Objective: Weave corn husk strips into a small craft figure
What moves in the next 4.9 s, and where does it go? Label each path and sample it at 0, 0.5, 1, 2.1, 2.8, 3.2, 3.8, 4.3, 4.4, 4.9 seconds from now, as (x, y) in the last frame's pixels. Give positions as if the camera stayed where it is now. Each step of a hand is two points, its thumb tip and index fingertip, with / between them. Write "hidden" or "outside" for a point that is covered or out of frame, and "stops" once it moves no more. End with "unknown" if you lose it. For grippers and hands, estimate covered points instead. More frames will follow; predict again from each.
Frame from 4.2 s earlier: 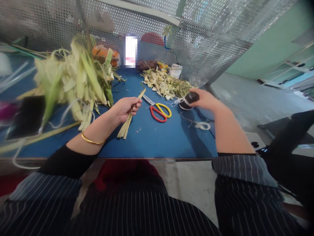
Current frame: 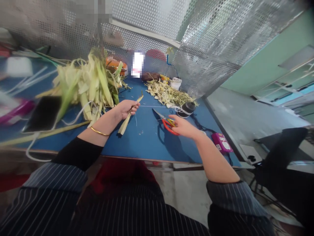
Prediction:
bundle of corn husk strips: (129, 116) (129, 116) (129, 115) (129, 114) (135, 118) (137, 117) (141, 117) (141, 118) (141, 118) (137, 116)
piece of thin white thread: (137, 110) (137, 111) (136, 110) (137, 109) (147, 110) (153, 108) (156, 108) (155, 109) (154, 108) (152, 107)
left hand: (139, 104)/(138, 105) (139, 104)/(138, 106) (138, 104)/(137, 104) (139, 102)/(139, 103) (148, 107)/(148, 110) (149, 107)/(148, 111) (155, 107)/(153, 112) (156, 107)/(156, 113) (156, 108)/(156, 113) (149, 105)/(150, 108)
right hand: (170, 129)/(168, 117) (168, 119)/(164, 123) (162, 126)/(163, 119) (175, 87)/(174, 83) (148, 110)/(147, 112) (156, 106)/(156, 107) (156, 104)/(154, 104) (156, 104)/(157, 108) (156, 105)/(156, 108) (155, 107)/(155, 107)

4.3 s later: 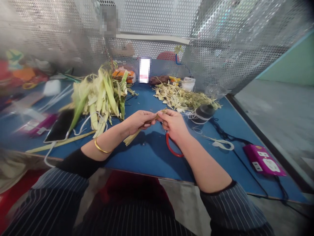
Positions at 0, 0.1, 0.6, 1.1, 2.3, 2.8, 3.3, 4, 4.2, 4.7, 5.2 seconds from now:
bundle of corn husk strips: (142, 128) (141, 128) (138, 125) (135, 125) (139, 128) (141, 123) (144, 122) (140, 117) (137, 121) (144, 118) (136, 121)
piece of thin white thread: (157, 117) (156, 116) (155, 115) (158, 110) (157, 115) (156, 115) (158, 117) (150, 116) (150, 117) (156, 117) (150, 117)
left hand: (158, 115)/(160, 121) (158, 116)/(160, 122) (151, 112)/(152, 116) (147, 110)/(150, 114) (153, 115)/(155, 118) (153, 116)/(154, 120) (155, 119)/(158, 123) (150, 112)/(152, 116) (151, 117)/(152, 120) (153, 115)/(155, 119) (150, 116)/(151, 119)
right hand: (157, 112)/(160, 115) (157, 113)/(159, 115) (158, 115)/(158, 115) (172, 104)/(171, 107) (160, 112)/(161, 115) (161, 112)/(160, 115) (160, 113)/(162, 117) (149, 124)/(149, 128) (150, 124)/(150, 129) (160, 112)/(162, 116) (150, 123)/(151, 128)

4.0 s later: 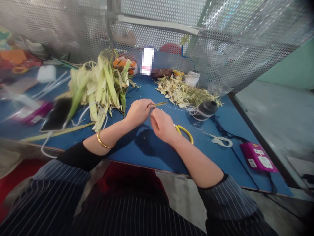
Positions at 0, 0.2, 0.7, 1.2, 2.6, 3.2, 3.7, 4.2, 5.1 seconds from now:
bundle of corn husk strips: (142, 110) (139, 114) (147, 111) (137, 114) (142, 115) (140, 123) (143, 123) (145, 124) (138, 139)
piece of thin white thread: (153, 109) (153, 110) (159, 110) (153, 110) (155, 108) (153, 111) (153, 110) (154, 110) (152, 117)
left hand: (153, 105)/(155, 109) (154, 110)/(155, 114) (157, 108)/(158, 112) (152, 109)/(153, 112) (157, 106)/(156, 111) (155, 109)/(156, 113) (155, 106)/(156, 107) (156, 108)/(157, 110) (150, 119)/(152, 121)
right hand: (152, 117)/(151, 121) (153, 117)/(153, 122) (164, 106)/(165, 110) (153, 116)/(154, 122) (163, 104)/(163, 109) (160, 109)/(158, 116) (154, 111)/(153, 112) (155, 111)/(157, 117) (154, 113)/(153, 115)

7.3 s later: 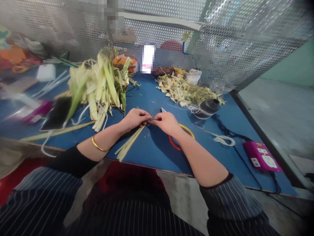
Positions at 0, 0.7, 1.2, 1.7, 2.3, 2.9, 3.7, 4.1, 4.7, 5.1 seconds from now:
bundle of corn husk strips: (133, 139) (132, 140) (130, 138) (131, 137) (132, 134) (131, 133) (132, 140) stops
piece of thin white thread: (152, 119) (151, 119) (150, 117) (151, 118) (152, 116) (146, 115) (149, 118) stops
left hand: (152, 118)/(152, 120) (151, 120)/(151, 119) (148, 117)/(149, 117) (151, 116)/(150, 117) (150, 116)/(150, 117) (142, 112)/(140, 116) (149, 113)/(146, 117) (148, 114)/(146, 118) (149, 111)/(147, 115) (151, 117)/(147, 123)
right hand: (150, 121)/(154, 124) (154, 120)/(150, 116) (153, 118)/(151, 116) (152, 119)/(149, 118) (157, 116)/(156, 117) (155, 122)/(155, 124) (153, 121)/(152, 124) (152, 122)/(151, 124) (152, 118)/(152, 120) (152, 117)/(152, 119)

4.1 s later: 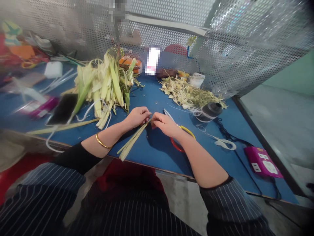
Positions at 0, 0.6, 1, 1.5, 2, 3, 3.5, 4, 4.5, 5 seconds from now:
bundle of corn husk strips: (134, 138) (133, 137) (133, 139) (134, 141) (134, 140) (136, 138) (134, 134) (135, 135) (136, 135) (133, 131)
left hand: (151, 114)/(149, 118) (152, 112)/(150, 115) (154, 117)/(150, 122) (155, 122)/(152, 126) (155, 116)/(154, 123) (153, 119)/(154, 118) (150, 117)/(152, 116) (154, 117)/(153, 117) (155, 115)/(154, 116) (142, 109)/(143, 113)
right hand: (154, 122)/(154, 124) (155, 118)/(155, 120) (155, 117)/(155, 119) (155, 116)/(154, 117) (156, 117)/(155, 120) (156, 119)/(152, 114) (155, 118)/(150, 115) (153, 120)/(151, 116) (155, 116)/(155, 118) (157, 115)/(157, 117)

